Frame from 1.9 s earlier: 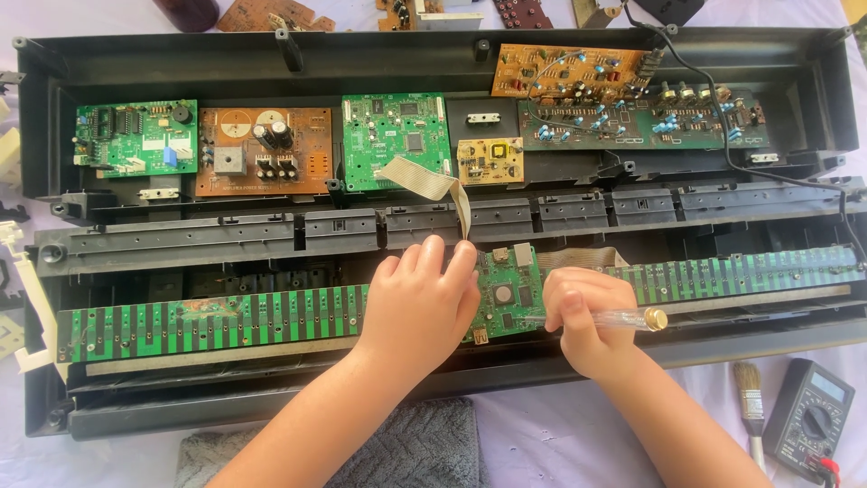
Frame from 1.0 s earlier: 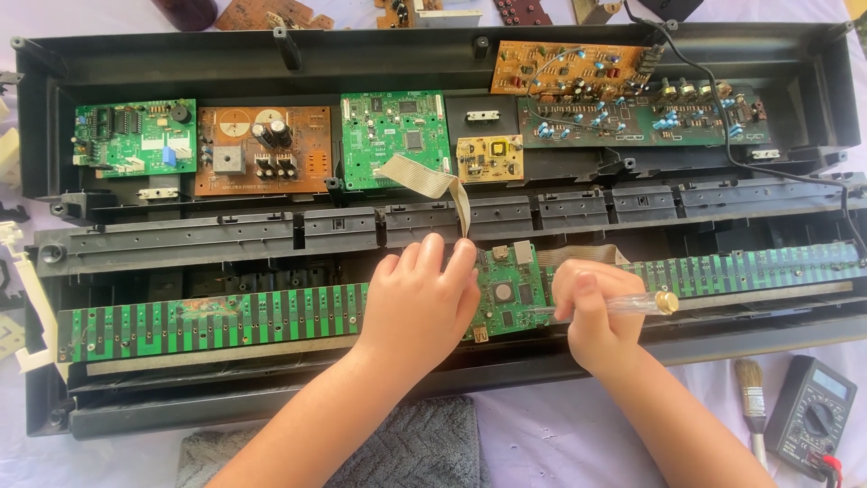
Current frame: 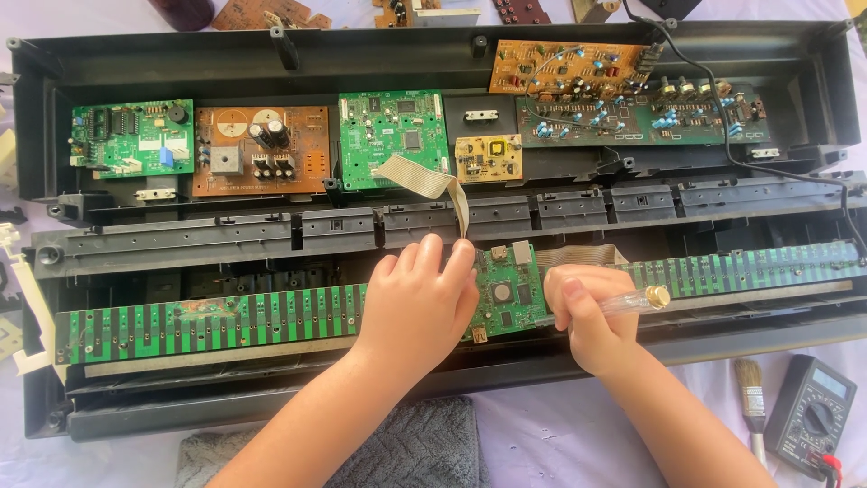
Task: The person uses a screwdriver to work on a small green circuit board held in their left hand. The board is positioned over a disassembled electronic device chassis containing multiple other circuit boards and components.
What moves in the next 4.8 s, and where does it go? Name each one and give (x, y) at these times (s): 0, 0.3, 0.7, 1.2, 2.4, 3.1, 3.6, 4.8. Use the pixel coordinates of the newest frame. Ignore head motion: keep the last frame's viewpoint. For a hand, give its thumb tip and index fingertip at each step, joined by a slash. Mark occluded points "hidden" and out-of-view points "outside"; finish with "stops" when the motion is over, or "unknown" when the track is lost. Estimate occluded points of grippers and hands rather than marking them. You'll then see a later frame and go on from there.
clear-handled screwdriver with gold cap: (608, 308) (605, 308) (603, 310) (603, 310) (610, 305) (612, 297) (614, 285) (613, 295)
right hand: (569, 273)/(571, 333) (565, 276)/(569, 334) (564, 276)/(564, 336) (563, 281)/(568, 338) (574, 269)/(575, 329) (579, 263)/(580, 321) (585, 252)/(586, 312) (591, 256)/(578, 315)

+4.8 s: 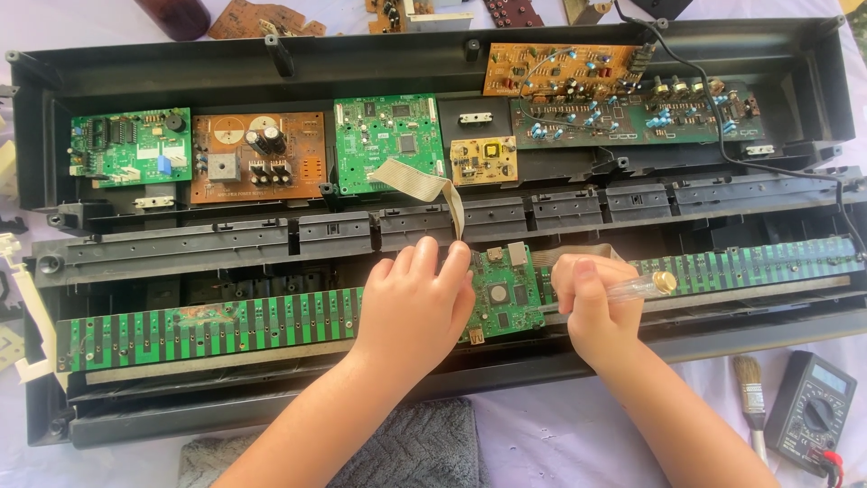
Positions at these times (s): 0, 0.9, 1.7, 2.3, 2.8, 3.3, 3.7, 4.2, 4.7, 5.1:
clear-handled screwdriver with gold cap: (608, 294) (605, 291) (583, 313) (591, 301) (570, 318) (575, 322) (570, 316) (608, 303) (610, 299) (618, 299)
right hand: (585, 256)/(574, 315) (591, 249)/(562, 301) (550, 281)/(542, 327) (565, 256)/(542, 302) (534, 282)/(535, 328) (543, 292)/(535, 331) (540, 290)/(526, 323) (586, 263)/(576, 323) (585, 261)/(580, 321) (592, 258)/(580, 318)

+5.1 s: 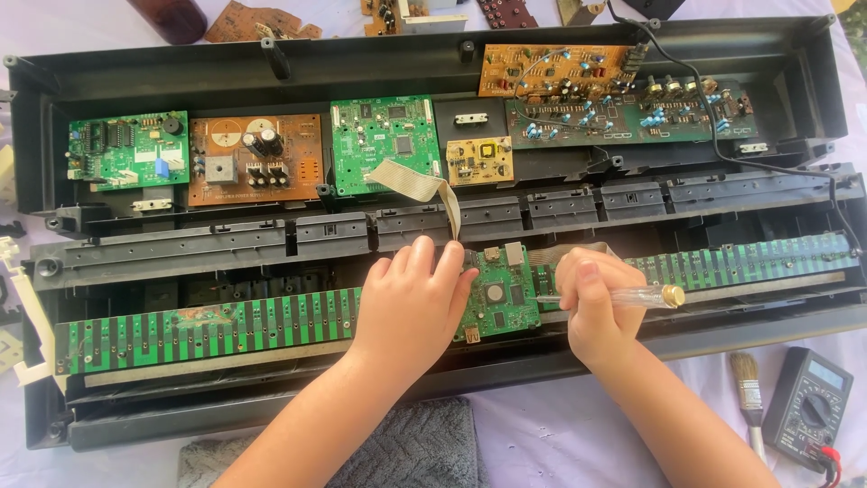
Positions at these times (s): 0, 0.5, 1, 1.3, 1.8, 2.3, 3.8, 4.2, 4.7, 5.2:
clear-handled screwdriver with gold cap: (612, 297) (611, 295) (614, 294) (611, 288) (595, 299) (604, 302) (600, 297) (580, 308) (563, 303) (563, 305)
right hand: (586, 257)/(575, 316) (597, 254)/(569, 307) (597, 252)/(569, 305) (599, 248)/(566, 298) (575, 255)/(557, 304) (584, 257)/(566, 309) (583, 271)/(554, 298) (544, 287)/(532, 305) (523, 280)/(521, 299) (521, 275)/(518, 296)

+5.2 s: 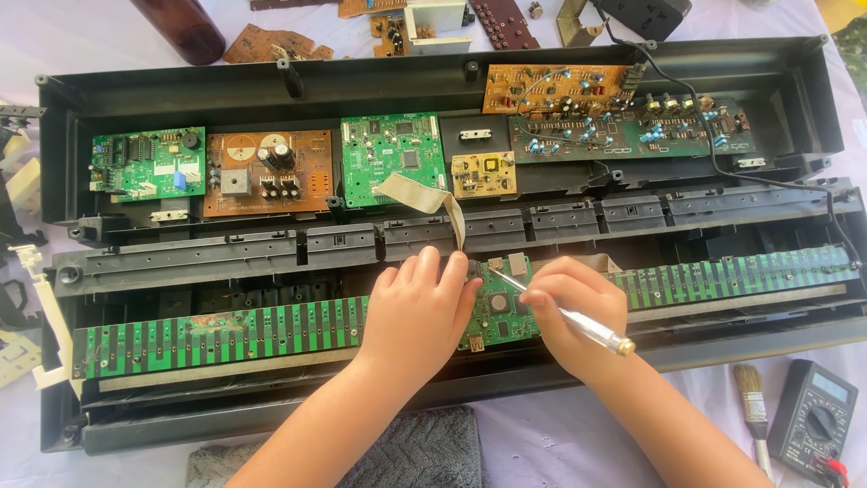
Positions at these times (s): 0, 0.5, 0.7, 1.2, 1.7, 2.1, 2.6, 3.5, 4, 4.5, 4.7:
clear-handled screwdriver with gold cap: (565, 313) (560, 313) (560, 315) (537, 321) (539, 316) (528, 323) (537, 326) (546, 316) (535, 327) (557, 348) (557, 350)
left hand: (473, 283)/(458, 265) (465, 280)/(459, 264) (465, 280)/(457, 265) (447, 284)/(449, 266) (445, 285)/(450, 274) (445, 287)/(450, 273) (443, 286)/(452, 272) (456, 284)/(455, 273) stops
right hand: (524, 284)/(521, 305) (523, 284)/(520, 312) (520, 286)/(518, 314) (501, 305)/(501, 320) (500, 299)/(502, 309) (487, 317)/(491, 321) (496, 314)/(499, 325) (513, 294)/(513, 314) (496, 312)/(502, 327) (518, 333)/(521, 359) (520, 336)/(522, 361)

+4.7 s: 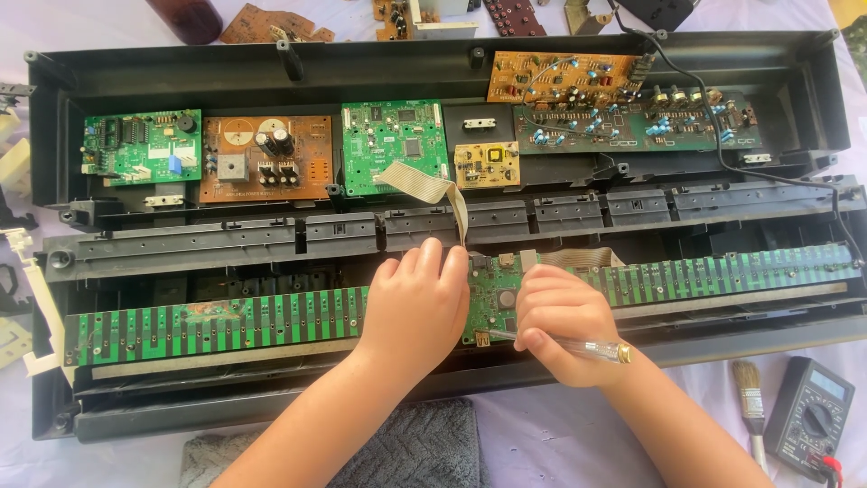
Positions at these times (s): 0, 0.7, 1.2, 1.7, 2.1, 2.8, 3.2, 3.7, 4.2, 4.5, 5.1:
clear-handled screwdriver with gold cap: (561, 344) (570, 338) (570, 337) (571, 335) (579, 332) (589, 323) (587, 324) (564, 358) (561, 338) (575, 335) (567, 353)
left hand: (455, 277)/(457, 261) (481, 281)/(456, 262) stops
right hand: (524, 330)/(525, 355) (532, 319)/(531, 353) (533, 316)/(533, 352) (533, 314)/(532, 351) (540, 309)/(537, 350) (570, 293)/(553, 338) (564, 289)/(548, 330) (536, 330)/(535, 354) (529, 328)/(533, 323) (545, 331)/(537, 326) (537, 340)/(530, 343)

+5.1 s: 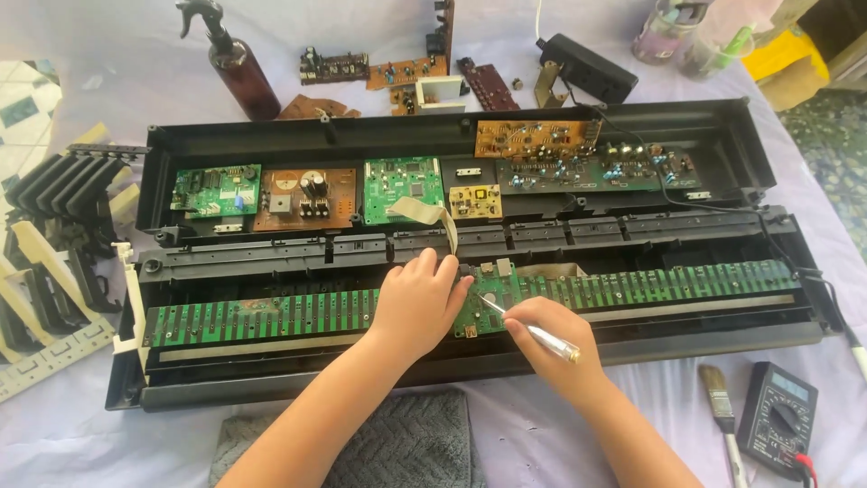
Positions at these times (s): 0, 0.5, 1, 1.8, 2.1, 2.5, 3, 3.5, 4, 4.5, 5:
clear-handled screwdriver with gold cap: (532, 329) (536, 326) (533, 331) (554, 328) (561, 324) (566, 332) (556, 331) (572, 329) (590, 329) (570, 326) (575, 326)
right hand: (508, 319)/(504, 325) (516, 318)/(509, 321) (513, 320)/(506, 327) (539, 309)/(526, 327) (548, 304)/(529, 326) (549, 308)/(531, 335) (537, 311)/(526, 335) (565, 302)/(541, 332) (579, 300)/(556, 333) (563, 297)/(541, 330) (570, 295)/(545, 327)

